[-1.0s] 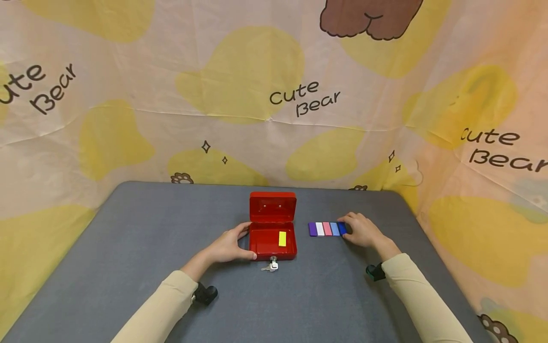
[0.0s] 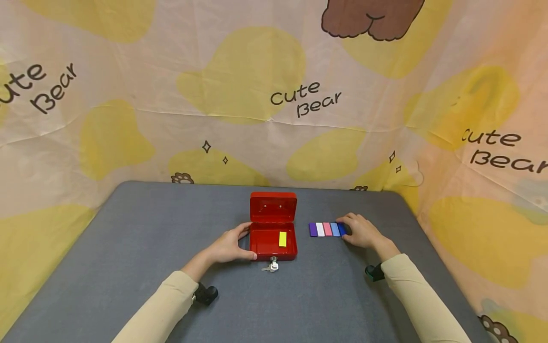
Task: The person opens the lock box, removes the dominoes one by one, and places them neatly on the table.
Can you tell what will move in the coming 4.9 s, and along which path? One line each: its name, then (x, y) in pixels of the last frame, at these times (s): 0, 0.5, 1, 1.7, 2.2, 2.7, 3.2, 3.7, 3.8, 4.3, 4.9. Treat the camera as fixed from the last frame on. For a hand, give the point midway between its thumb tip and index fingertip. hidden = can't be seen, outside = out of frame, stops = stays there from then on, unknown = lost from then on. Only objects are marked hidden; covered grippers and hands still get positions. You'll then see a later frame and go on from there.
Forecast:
yellow domino: (283, 239) (283, 239) (283, 239) (283, 239) (283, 239) (283, 239) (282, 240) (273, 240) stops
right hand: (336, 229) (330, 223) (315, 223) (292, 227) (281, 233) (278, 231) (277, 232) (271, 232) (270, 232) (267, 232) (268, 238)

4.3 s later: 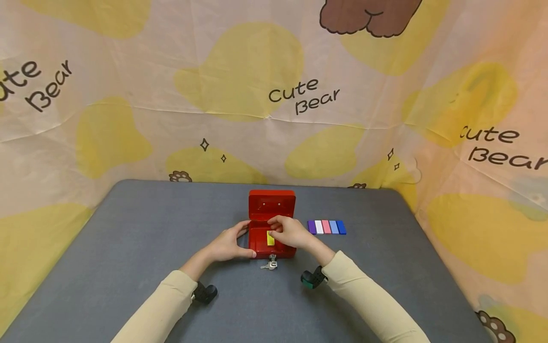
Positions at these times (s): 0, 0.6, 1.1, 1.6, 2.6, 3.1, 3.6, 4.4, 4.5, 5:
yellow domino: (271, 238) (270, 238) (271, 238) (271, 238) (270, 237) (271, 237) (273, 233) (294, 225) (299, 225) (317, 220)
right hand: (266, 229) (267, 236) (265, 237) (265, 238) (265, 240) (265, 239) (267, 235) (289, 228) (293, 226) (312, 222)

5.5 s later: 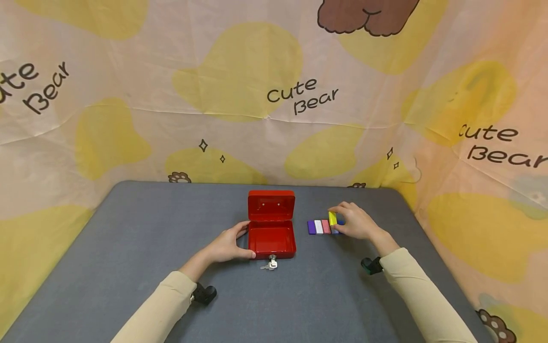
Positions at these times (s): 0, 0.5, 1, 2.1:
yellow domino: (332, 218) (343, 221) (347, 224) (349, 227)
right hand: (328, 220) (338, 222) (343, 224) (345, 228)

